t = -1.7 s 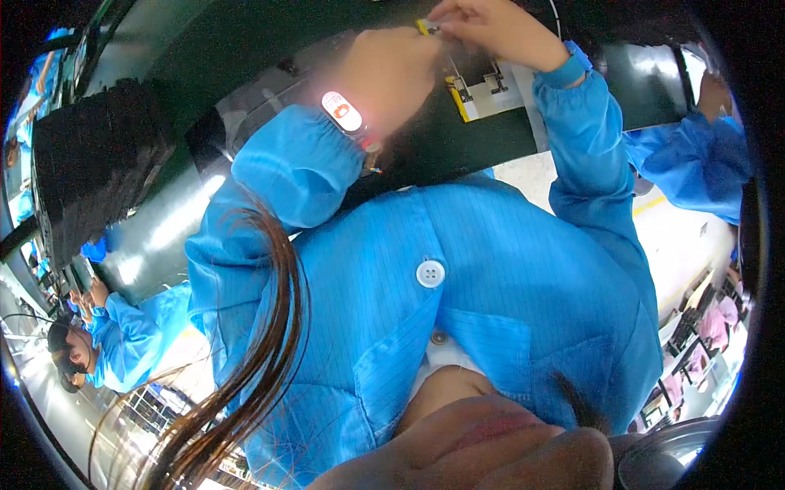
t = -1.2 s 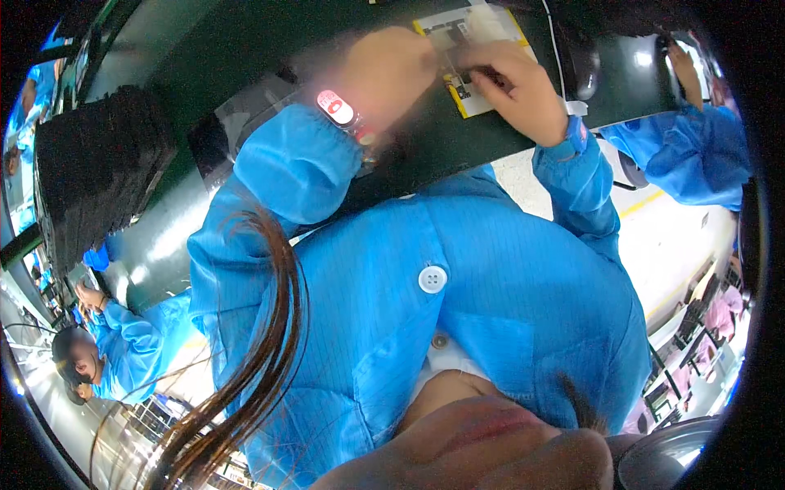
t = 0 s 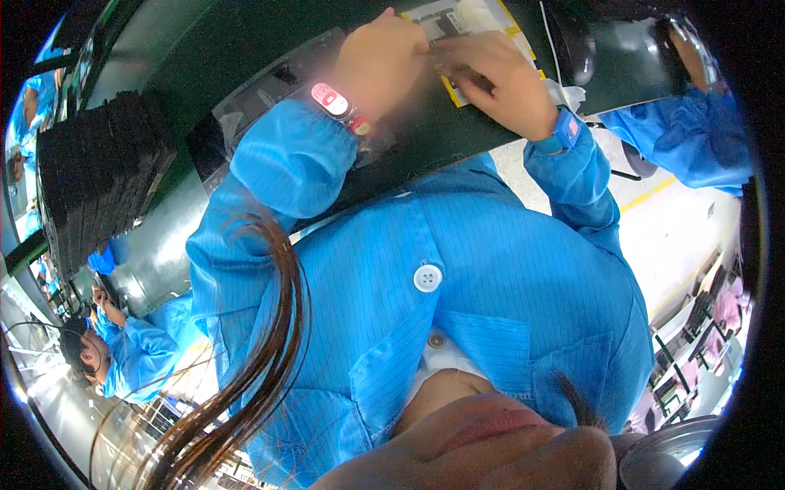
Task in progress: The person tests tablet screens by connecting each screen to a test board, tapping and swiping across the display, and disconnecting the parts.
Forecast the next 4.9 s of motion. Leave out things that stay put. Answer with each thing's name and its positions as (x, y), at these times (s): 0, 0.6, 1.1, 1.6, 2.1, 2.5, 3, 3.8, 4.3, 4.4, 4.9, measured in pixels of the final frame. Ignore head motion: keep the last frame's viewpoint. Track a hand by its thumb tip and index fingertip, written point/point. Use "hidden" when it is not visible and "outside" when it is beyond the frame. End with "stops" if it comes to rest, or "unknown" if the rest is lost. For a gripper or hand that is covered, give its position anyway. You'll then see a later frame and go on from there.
black tablet screen: (282, 88) (282, 88) (310, 113) (292, 105) (289, 82) (300, 67) (299, 62) (282, 84) (300, 77) (275, 77) (300, 68)
clear protective film: hidden hidden (312, 114) (308, 104) (309, 73) (323, 56) (323, 46) (311, 60) (309, 53) (309, 51) (319, 55)
left hand: (424, 53)/(423, 46) (417, 67)/(421, 36) (231, 202)/(207, 185) (196, 192)/(192, 159) (174, 88)/(220, 73) (177, 94)/(233, 69) (180, 90)/(224, 62) (187, 85)/(216, 67) (187, 96)/(208, 65) (202, 118)/(213, 89) (200, 95)/(220, 72)
right hand: (460, 76)/(448, 60) (453, 85)/(436, 66) (491, 28)/(463, 2) (496, 26)/(466, 0) (420, 60)/(413, 22) (318, 167)/(323, 122) (319, 182)/(325, 169) (168, 73)/(167, 55) (206, 127)/(194, 126) (230, 160)/(211, 162) (389, 22)/outside

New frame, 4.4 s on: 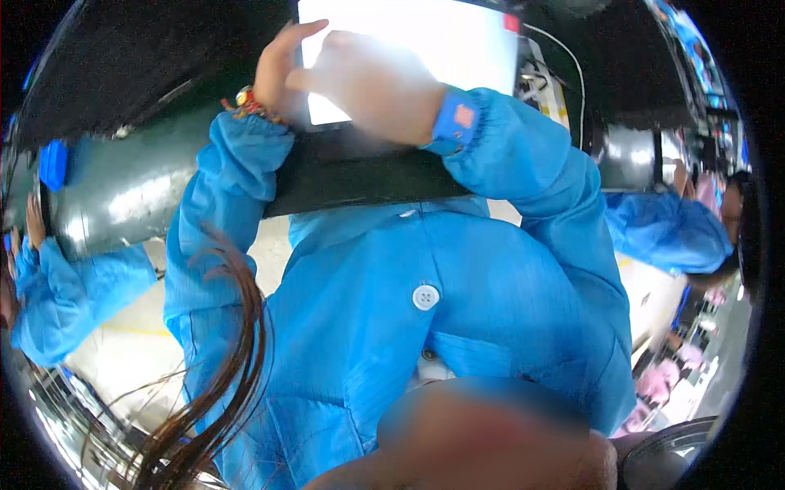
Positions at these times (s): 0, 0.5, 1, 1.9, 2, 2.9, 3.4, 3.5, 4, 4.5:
black tablet screen: (411, 51) (404, 60) (406, 62) (399, 61) (401, 60) (410, 60) (415, 60) (415, 61) (400, 60) (400, 65)
clear protective film: (411, 51) (403, 60) (404, 62) (398, 61) (399, 60) (542, 88) (517, 89) (474, 94) (401, 60) (399, 66)
left hand: (311, 40)/(335, 24) (309, 23)/(324, 19) (283, 4)/(335, 6) (289, 34)/(307, 28) (306, 44)/(317, 40) (286, 10)/(319, 15) outside/(344, 4) outside/(351, 4) (273, 9)/(328, 10) (272, 9)/(322, 14)
right hand: (326, 94)/(306, 84) (516, 70)/(506, 24) outside (485, 142)/(479, 132) (505, 94)/(498, 76) (597, 73)/(592, 67) (582, 98)/(576, 87) (551, 96)/(539, 78) (402, 43)/(420, 26) (504, 62)/(507, 46)

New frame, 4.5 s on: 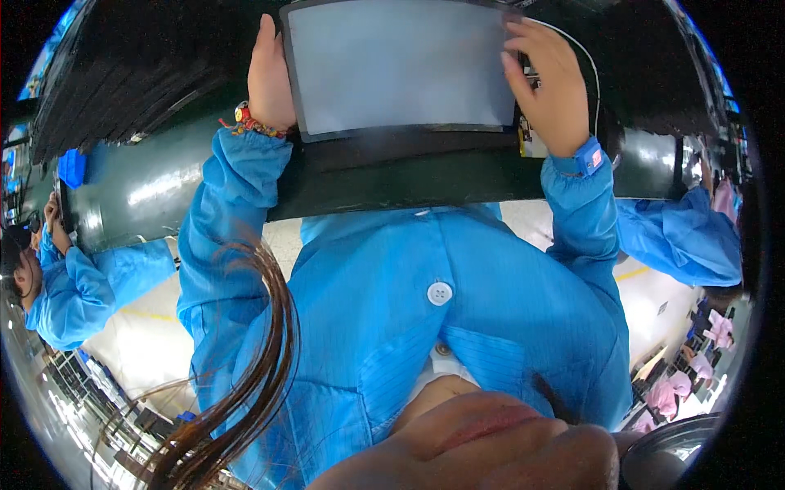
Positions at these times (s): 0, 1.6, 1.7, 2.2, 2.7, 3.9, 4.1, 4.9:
left hand: (263, 21)/(318, 19) (265, 26)/(308, 17) (265, 25)/(304, 18) (265, 25)/(304, 14) (268, 24)/(306, 13) (281, 8)/(343, 2) stops
right hand: (505, 61)/(508, 44) (478, 93)/(485, 89) (508, 71)/(511, 68) (527, 49)/(529, 48) (507, 70)/(509, 68) (496, 81)/(501, 79) (459, 116)/(467, 111) (451, 147)/(456, 147)

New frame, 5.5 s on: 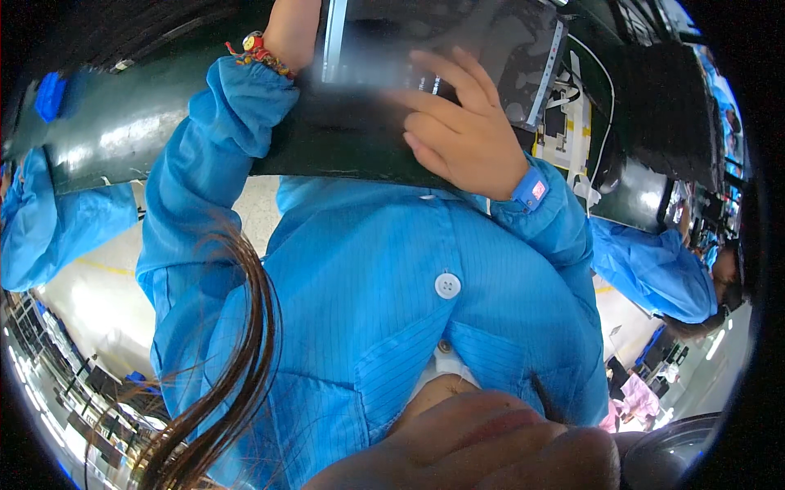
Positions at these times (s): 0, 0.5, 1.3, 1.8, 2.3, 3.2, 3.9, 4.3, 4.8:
black tablet screen: (442, 43) (440, 42) (439, 46) (436, 45) (409, 29) (386, 27) (372, 32) (368, 37) (387, 33)
clear protective film: (442, 43) (440, 42) (439, 46) (436, 45) (409, 29) (386, 27) (372, 32) (368, 37) (387, 33)
black cable with plug: hidden hidden hidden hidden (548, 63) (539, 56) (534, 71) stops
right hand: (414, 133)/(421, 128) (400, 126)/(408, 122) (467, 141)/(475, 134) (484, 125)/(490, 118) (551, 61)/(553, 52) (548, 62)/(540, 57) (547, 72)/(540, 69) (542, 76)/(539, 74) (538, 68)/(533, 63)

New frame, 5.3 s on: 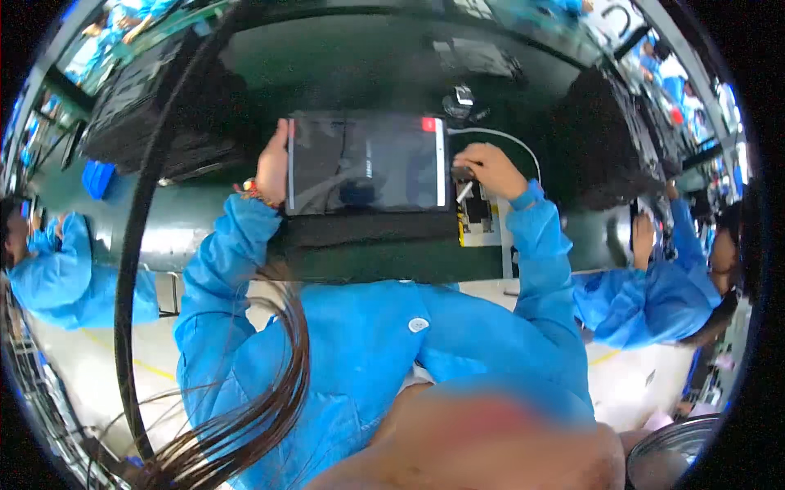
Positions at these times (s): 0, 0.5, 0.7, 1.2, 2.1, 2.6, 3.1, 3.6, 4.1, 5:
black tablet screen: (367, 163) (369, 155) (373, 151) (374, 152) (367, 163) (354, 162) (348, 161) (357, 159) (368, 161) (364, 165)
clear protective film: (367, 163) (369, 155) (373, 151) (374, 152) (367, 163) (354, 162) (348, 161) (357, 159) (368, 161) (364, 165)
black cable with plug: (461, 173) (475, 165) (475, 165) (475, 165) (460, 166) (460, 134) (471, 142) (480, 170) (480, 170) hidden
left hand: (283, 120)/(315, 127) (289, 117)/(316, 122) (290, 112)/(317, 122) (288, 113)/(314, 118) (279, 121)/(309, 123) (272, 123)/(302, 123) (265, 122)/(291, 123) (272, 122)/(302, 120) stops
right hand: (462, 164)/(459, 161) (546, 199)/(554, 187) (546, 200)/(557, 187) (547, 199)/(557, 185) (451, 172)/(450, 152) (466, 140)/(465, 136) (454, 157)/(451, 157) (479, 158)/(477, 147) (548, 205)/(554, 191) (459, 206)/(455, 185)

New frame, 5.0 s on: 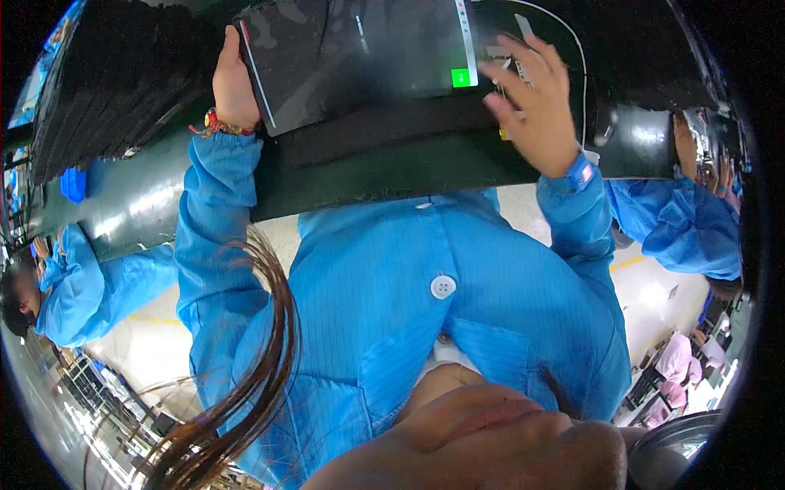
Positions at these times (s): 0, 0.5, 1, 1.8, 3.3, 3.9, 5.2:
black tablet screen: (358, 51) (359, 52) (363, 50) (364, 47) (343, 58) (349, 48) (369, 36)
clear protective film: (358, 51) (359, 52) (363, 50) (364, 47) (343, 58) (349, 48) (369, 36)
white cable: (569, 31) (569, 31) outside (575, 34) (575, 34) (575, 34) (563, 36)
left hand: (229, 33)/(266, 22) (231, 34)/(266, 26) (232, 31)/(268, 22) (234, 31)/(268, 24) (210, 45)/(246, 32) (216, 37)/(253, 22) (247, 17)/(282, 17)
right hand: (496, 91)/(487, 64) (488, 49)/(472, 23) (508, 17)/(511, 3) (447, 88)/(450, 82) (494, 38)/(484, 32) (482, 39)/(473, 30) (490, 46)/(488, 25)

